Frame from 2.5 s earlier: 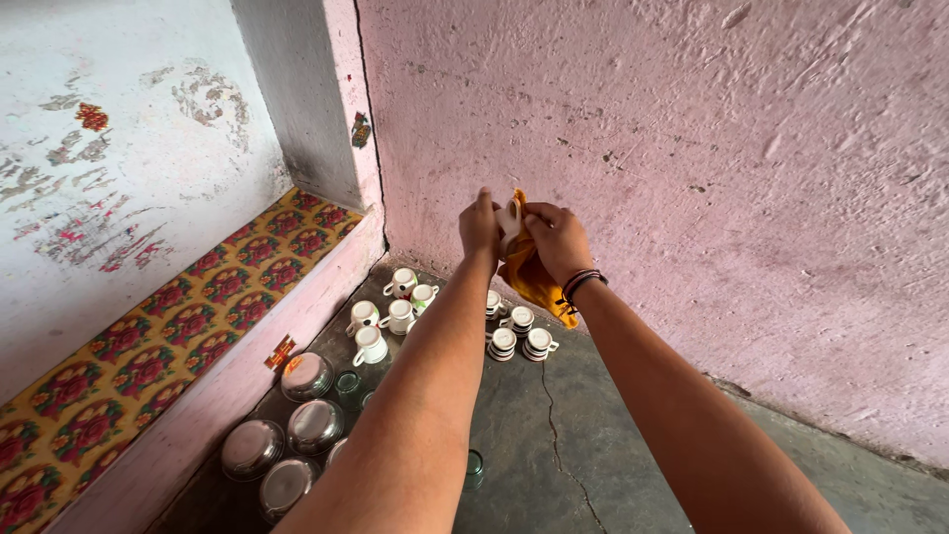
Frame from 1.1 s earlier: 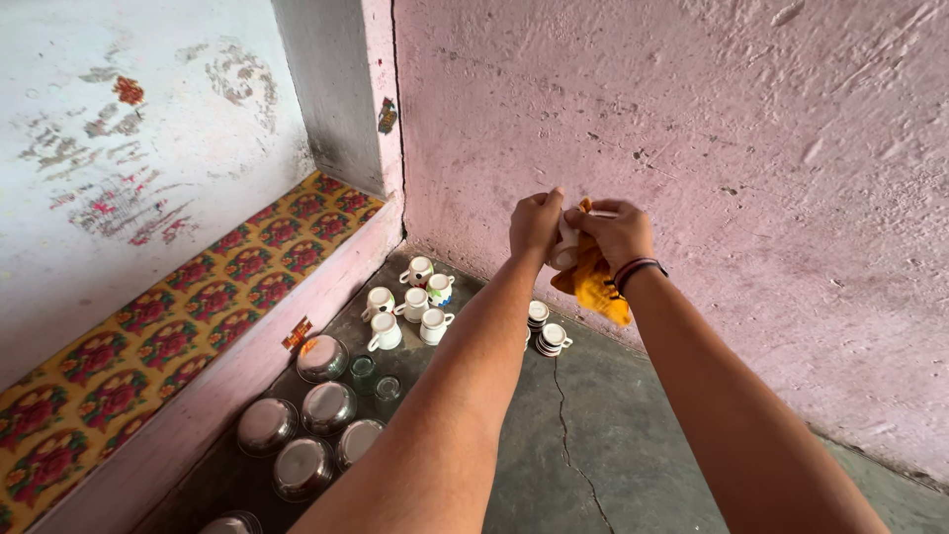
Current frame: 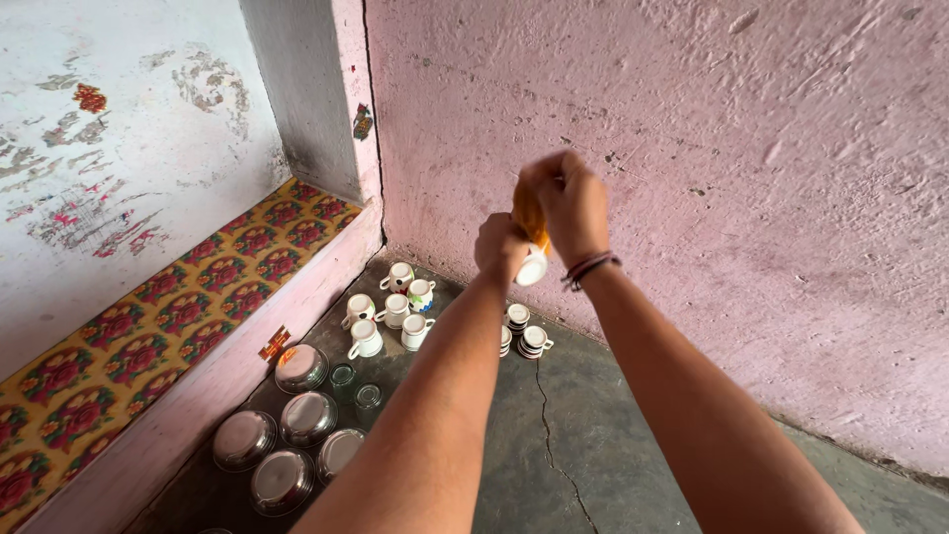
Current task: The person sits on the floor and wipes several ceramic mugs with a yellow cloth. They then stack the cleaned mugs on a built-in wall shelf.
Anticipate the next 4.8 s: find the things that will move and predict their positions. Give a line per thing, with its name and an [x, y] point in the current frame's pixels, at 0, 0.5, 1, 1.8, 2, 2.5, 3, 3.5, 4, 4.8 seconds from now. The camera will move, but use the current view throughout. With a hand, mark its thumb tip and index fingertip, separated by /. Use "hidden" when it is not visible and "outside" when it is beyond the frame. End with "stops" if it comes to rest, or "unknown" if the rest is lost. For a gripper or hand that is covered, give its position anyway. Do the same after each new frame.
orange ceramic mug: [528, 263] [564, 245] [598, 228] [624, 259] [594, 236] [608, 210] [627, 177] [651, 135] [580, 229] [585, 277]
yellow cloth: [529, 212] [569, 264] [598, 205] [652, 240] [607, 272] [618, 168] [669, 161] [693, 140] [626, 267] [608, 262]
left hand: [528, 228]/[521, 235] [539, 199]/[556, 220] [578, 208]/[592, 215] [623, 217]/[626, 235] [583, 196]/[594, 207] [587, 181]/[601, 195] [610, 121]/[645, 145] [604, 121]/[644, 124] [596, 198]/[590, 217] [577, 277]/[575, 272]
right hand: [532, 166]/[541, 172] [554, 201]/[550, 201] [606, 210]/[614, 193] [672, 216]/[675, 203] [595, 197]/[597, 201] [607, 194]/[609, 175] [627, 177]/[617, 158] [660, 148]/[691, 126] [599, 250]/[585, 222] [617, 271]/[612, 261]

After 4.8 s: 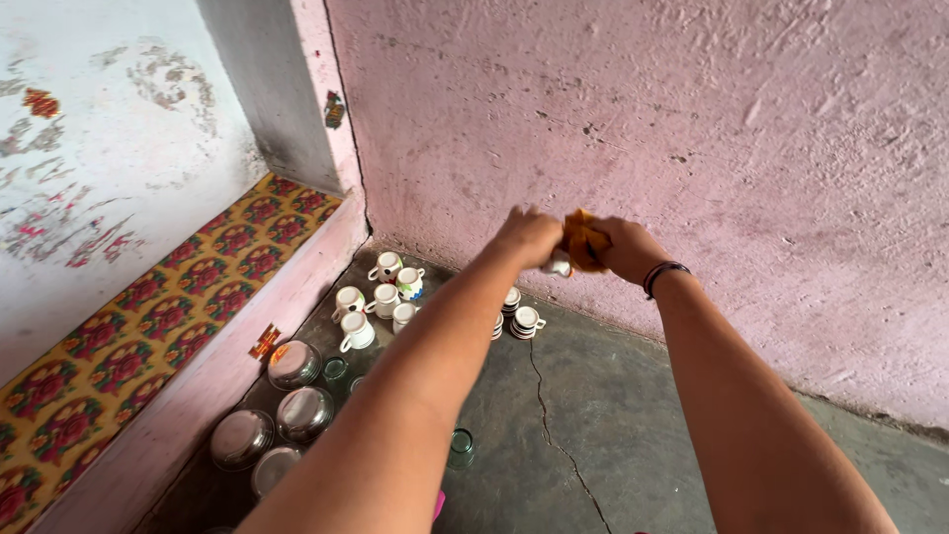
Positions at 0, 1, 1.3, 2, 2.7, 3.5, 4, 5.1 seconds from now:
orange ceramic mug: [558, 258] [581, 364] stops
yellow cloth: [583, 240] [613, 389] [621, 361] [581, 325] [557, 321] [561, 324] [559, 322] [588, 338]
left hand: [552, 258]/[550, 254] [560, 373]/[562, 374] [575, 368]/[578, 360] [573, 300]/[569, 294] [566, 291]/[560, 282] [570, 294]/[564, 284] [568, 294]/[562, 285] [595, 309]/[596, 289]
right hand: [591, 249]/[587, 239] [617, 379]/[616, 367] [619, 348]/[634, 342] [620, 336]/[631, 322] [592, 330]/[588, 334] [610, 315]/[608, 308] [631, 304]/[630, 291] [601, 322]/[601, 316]

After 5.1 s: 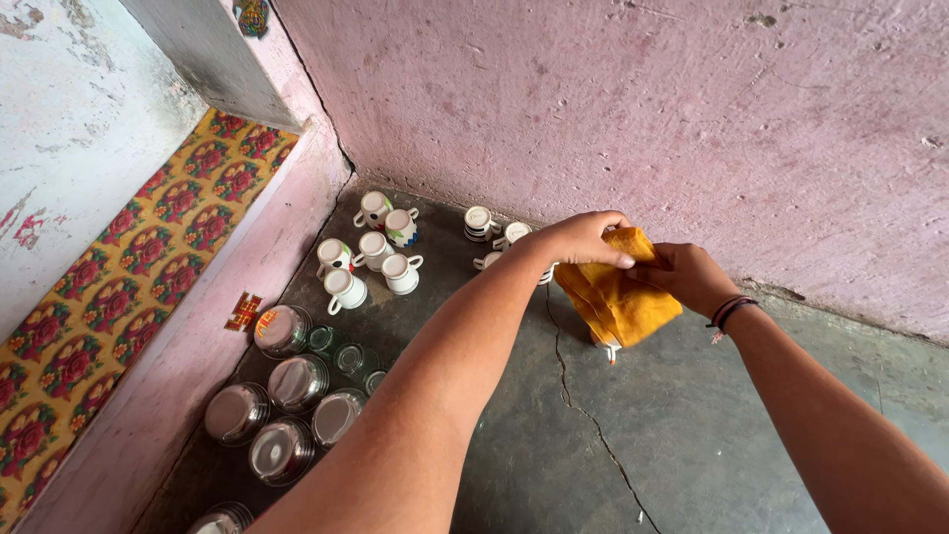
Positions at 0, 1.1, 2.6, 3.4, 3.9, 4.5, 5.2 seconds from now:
orange ceramic mug: [608, 344] [608, 344] [608, 344] [611, 330] [600, 330] [610, 327] [610, 323]
yellow cloth: [618, 294] [647, 235] [622, 313] [610, 360] [620, 320] [599, 330] [624, 333]
left hand: [628, 257]/[629, 229] [616, 261]/[625, 257] [580, 300]/[586, 297] [605, 339]/[617, 314] [593, 346]/[597, 309] [588, 334]/[595, 320] [586, 320]/[590, 313]
right hand: [636, 274]/[636, 264] [675, 232]/[675, 215] [630, 319]/[622, 302] [610, 345]/[606, 336] [615, 362]/[599, 326] [587, 338]/[592, 332] [610, 362]/[594, 332]

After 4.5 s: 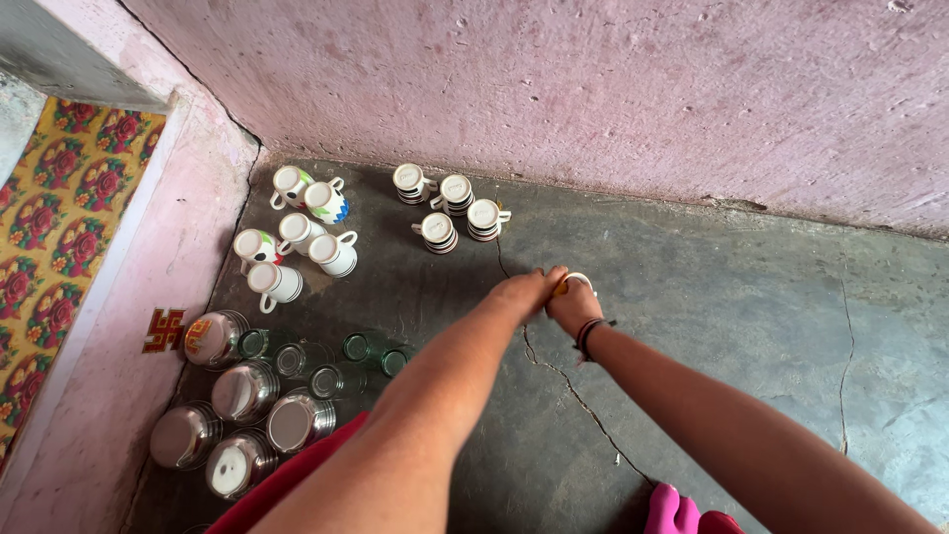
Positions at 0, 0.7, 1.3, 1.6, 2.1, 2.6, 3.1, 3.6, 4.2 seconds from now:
orange ceramic mug: [569, 288] [568, 285] [549, 283] [540, 301] [559, 298] [546, 300] [557, 290] [548, 293] [553, 285]
yellow cloth: [562, 288] [587, 288] [583, 286] [567, 293] [568, 291] [569, 290] [554, 292] [573, 281] [585, 283]
left hand: [550, 294]/[556, 277] [546, 280]/[549, 272] [527, 302]/[549, 262] [540, 300]/[549, 290] [541, 291]/[547, 280] [529, 298]/[534, 292] [536, 287]/[540, 284] [549, 289]/[559, 277] [526, 299]/[554, 272]
right hand: [550, 298]/[555, 290] [576, 321]/[556, 291] [562, 313]/[549, 291] [566, 323]/[532, 303] [536, 310]/[544, 297] [570, 321]/[535, 304] [535, 309]/[546, 298] [568, 316]/[544, 299] [573, 314]/[550, 294]

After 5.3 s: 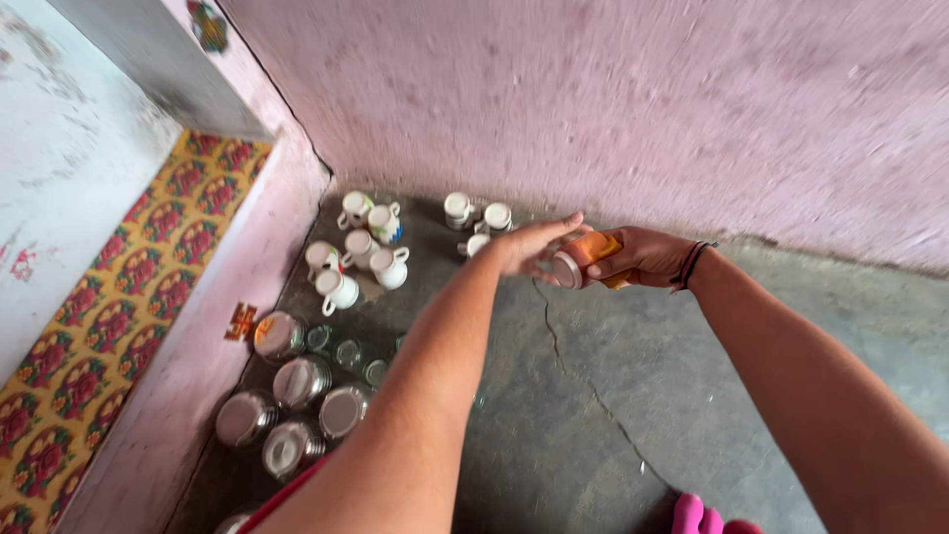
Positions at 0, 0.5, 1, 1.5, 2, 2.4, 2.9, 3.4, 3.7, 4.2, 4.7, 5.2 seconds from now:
orange ceramic mug: [578, 260] [592, 132] [570, 146] [549, 160] [524, 132] [562, 108] [537, 82] outside outside outside outside outside
yellow cloth: [615, 261] [656, 76] [512, 123] [588, 123] [535, 95] [594, 53] [581, 61] outside outside outside outside outside
left hand: [576, 218]/[582, 238] [573, 84]/[586, 130] [502, 107]/[552, 131] [541, 97]/[531, 155] [485, 68]/[513, 133] [543, 57]/[533, 117] outside/[544, 49] [542, 24]/outside [507, 37]/outside outside outside outside
right hand: [591, 273]/[575, 263] [643, 86]/[642, 62] [514, 132]/[511, 101] [556, 118]/[534, 141] [516, 101]/[516, 94] [585, 49]/[584, 47] [571, 25]/[543, 38] outside outside outside outside outside

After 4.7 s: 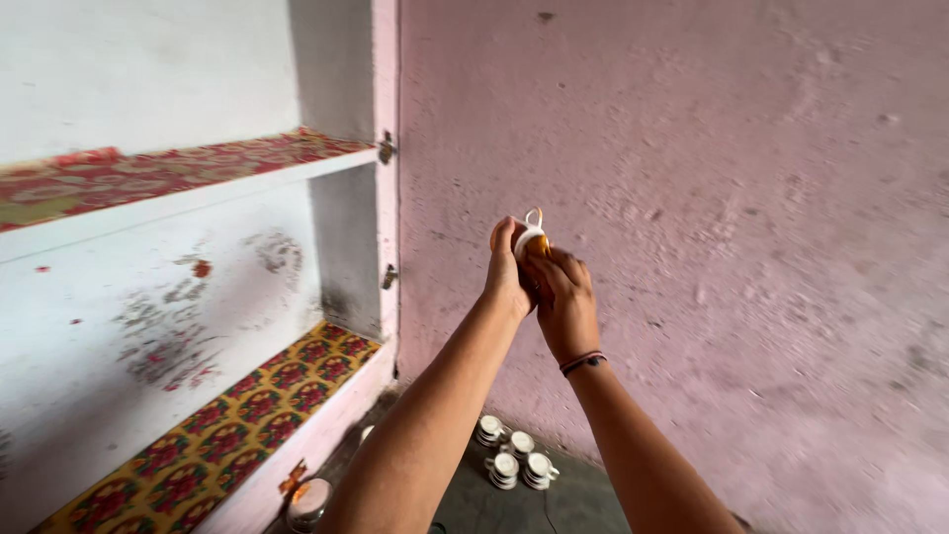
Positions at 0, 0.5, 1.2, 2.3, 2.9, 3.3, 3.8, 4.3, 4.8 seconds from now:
orange ceramic mug: [529, 245] [391, 208] outside outside outside outside outside outside outside
yellow cloth: [540, 249] [479, 267] [92, 115] outside outside outside outside outside outside
left hand: [505, 221]/[531, 232] [401, 196]/[380, 212] outside outside outside outside outside outside outside
right hand: [541, 279]/[532, 260] [484, 265]/[484, 253] [86, 124]/[55, 93] outside outside outside outside outside outside

